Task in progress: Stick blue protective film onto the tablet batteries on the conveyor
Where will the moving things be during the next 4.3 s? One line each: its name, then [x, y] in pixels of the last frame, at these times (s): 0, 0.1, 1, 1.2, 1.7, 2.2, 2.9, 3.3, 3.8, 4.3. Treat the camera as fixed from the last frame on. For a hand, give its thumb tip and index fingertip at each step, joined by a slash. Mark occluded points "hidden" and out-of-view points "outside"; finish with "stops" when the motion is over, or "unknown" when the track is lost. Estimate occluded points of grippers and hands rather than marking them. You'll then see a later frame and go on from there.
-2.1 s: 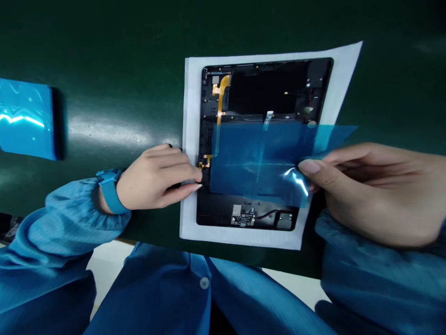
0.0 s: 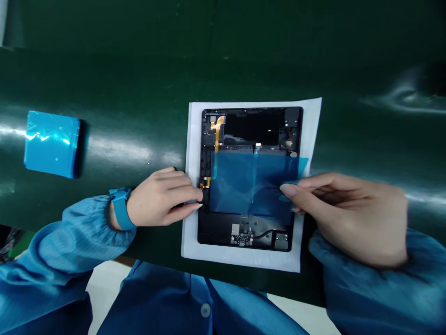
black open tablet on white sheet: [249, 179] [249, 179] [249, 179] [249, 179] [249, 179] [249, 179] [249, 179] [249, 179] [253, 187] [243, 134]
blue protective film: [254, 184] [253, 184] [250, 181] [247, 182] [255, 177] [243, 177] [253, 180] [250, 176] [252, 184] [243, 139]
left hand: [199, 204]/[200, 200] [199, 204]/[200, 200] [200, 205]/[205, 198] [212, 202]/[220, 185] [250, 188]/[277, 181] [211, 211]/[210, 138] [209, 205]/[214, 142] [241, 119]/[242, 100] [239, 110]/[236, 110] outside
right hand: [279, 187]/[287, 186] [277, 187]/[286, 188] [279, 191]/[295, 184] [311, 171]/[321, 180] [332, 176]/[315, 183] [224, 197]/[225, 153] [233, 250]/[230, 200] [278, 195]/[277, 151] [302, 215]/[304, 184] [287, 155]/[277, 171]

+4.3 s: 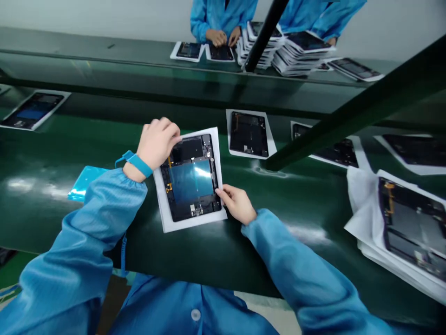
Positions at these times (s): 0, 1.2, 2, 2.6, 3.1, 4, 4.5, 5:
black open tablet on white sheet: [191, 178] [163, 128] stops
blue protective film: [192, 180] [164, 129] stops
black open tablet on white sheet: [249, 134] [226, 132] [212, 204] [210, 201] stops
blue protective film: hidden hidden [97, 183] [186, 197] [175, 187] [138, 194] [169, 231] [187, 226]
left hand: [180, 137]/[177, 138] [182, 183]/[179, 181] [115, 184]/[104, 184] [198, 211]/[187, 215] [160, 188]/[151, 191] [130, 208]/[121, 214] [169, 244]/[176, 235] [182, 218]/[180, 213]
right hand: [216, 189]/[219, 199] [234, 127]/[236, 128] [232, 213]/[233, 215] [182, 224]/[189, 202] [239, 197]/[237, 195] [111, 307]/[109, 302] [178, 249]/[177, 260] [207, 228]/[209, 228]

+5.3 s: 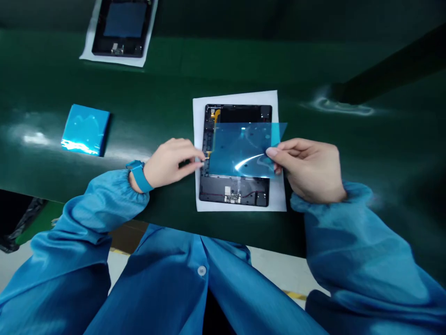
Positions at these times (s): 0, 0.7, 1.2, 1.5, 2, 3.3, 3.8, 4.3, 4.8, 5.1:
black open tablet on white sheet: [236, 154] [236, 154] [236, 154] [236, 154] [236, 154] [236, 154] [236, 154] [238, 150] [253, 152] [253, 152]
left hand: [203, 161]/[204, 158] [207, 186]/[204, 175] [207, 185]/[204, 174] [207, 185]/[203, 174] [207, 185]/[203, 174] [206, 185]/[203, 174] [206, 180]/[208, 165] [237, 158]/[244, 153] [219, 163]/[223, 120] [215, 174]/[218, 123]
right hand: [263, 149]/[270, 153] [262, 153]/[269, 155] [260, 152]/[271, 157] [260, 153]/[272, 158] [260, 154]/[270, 158] [258, 155]/[265, 159] [271, 146]/[285, 147] [302, 127]/[293, 149] [240, 175]/[236, 156] [229, 161]/[229, 130]

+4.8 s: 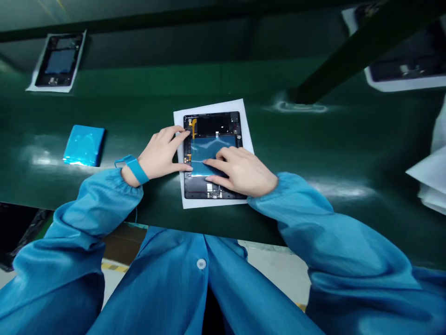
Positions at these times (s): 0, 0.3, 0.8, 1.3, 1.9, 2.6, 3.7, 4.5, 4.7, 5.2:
black open tablet on white sheet: [215, 155] [215, 155] [215, 155] [215, 155] [217, 159] [180, 128] [142, 62] stops
blue protective film: [213, 155] [213, 157] [214, 156] [216, 155] [217, 159] [186, 132] [143, 63] stops
black open tablet on white sheet: [404, 48] [404, 48] [404, 48] [404, 48] [404, 48] [404, 48] [303, 49] [204, 87] [208, 109] [185, 160]
left hand: [191, 168]/[190, 132] [191, 178]/[188, 135] [192, 176]/[189, 135] [192, 138]/[193, 124] [207, 114]/[205, 109] [161, 72]/[163, 69] [171, 128]/[170, 124] [208, 92]/[210, 100] [202, 121]/[201, 118] [165, 176]/[167, 168]
right hand: [207, 176]/[205, 160] [199, 166]/[198, 140] [206, 173]/[208, 149] [229, 155]/[230, 134] [249, 174]/[248, 161] [228, 158]/[233, 164] [268, 71]/[273, 66] [215, 109]/[219, 109] [204, 135]/[209, 137] [247, 138]/[242, 138]

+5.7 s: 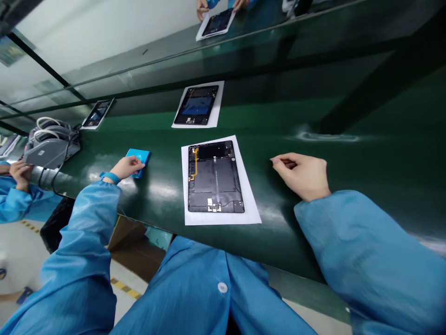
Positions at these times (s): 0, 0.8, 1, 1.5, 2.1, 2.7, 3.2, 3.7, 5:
blue protective film: [137, 161] [209, 171] [201, 170] [184, 174] [183, 163] [144, 144] [157, 158] [178, 183] [233, 173]
pale blue film backing sheet: hidden hidden hidden hidden [202, 161] [131, 256] [151, 226] hidden hidden
left hand: [147, 166]/[140, 166] [206, 183]/[204, 186] [205, 184]/[203, 187] [193, 184]/[192, 188] [175, 178]/[172, 181] [136, 162]/[132, 163] [143, 175]/[139, 177] [193, 213]/[192, 213] [202, 176]/[205, 169]
right hand: [275, 162]/[272, 161] [210, 188]/[210, 178] [200, 196]/[203, 177] [196, 191]/[195, 181] [220, 173]/[216, 170] [162, 262]/[164, 259] unknown

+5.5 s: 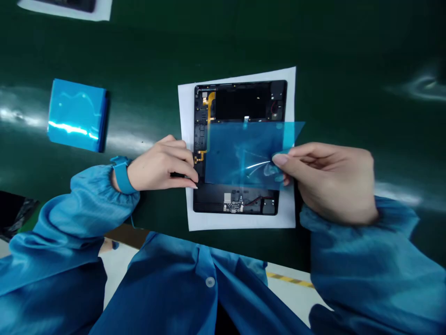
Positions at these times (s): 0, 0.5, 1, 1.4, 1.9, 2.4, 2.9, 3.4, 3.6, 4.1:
blue protective film: [247, 154] [246, 154] [246, 152] [246, 152] [245, 151] [244, 154] [243, 154] [243, 154] [242, 153] [238, 151]
left hand: [198, 186]/[197, 183] [199, 185]/[198, 181] [199, 185]/[198, 180] [199, 185]/[198, 180] [199, 186]/[198, 179] [199, 185]/[197, 180] [199, 185]/[197, 181] [198, 185]/[197, 181] [198, 184]/[197, 180] [206, 166]/[216, 154]
right hand: [271, 158]/[276, 158] [270, 158]/[275, 157] [269, 157]/[274, 156] [269, 157]/[273, 155] [267, 156]/[272, 155] [267, 157]/[272, 157] [266, 157]/[271, 157] [263, 160]/[269, 157] [263, 161]/[269, 156] [299, 131]/[299, 151]

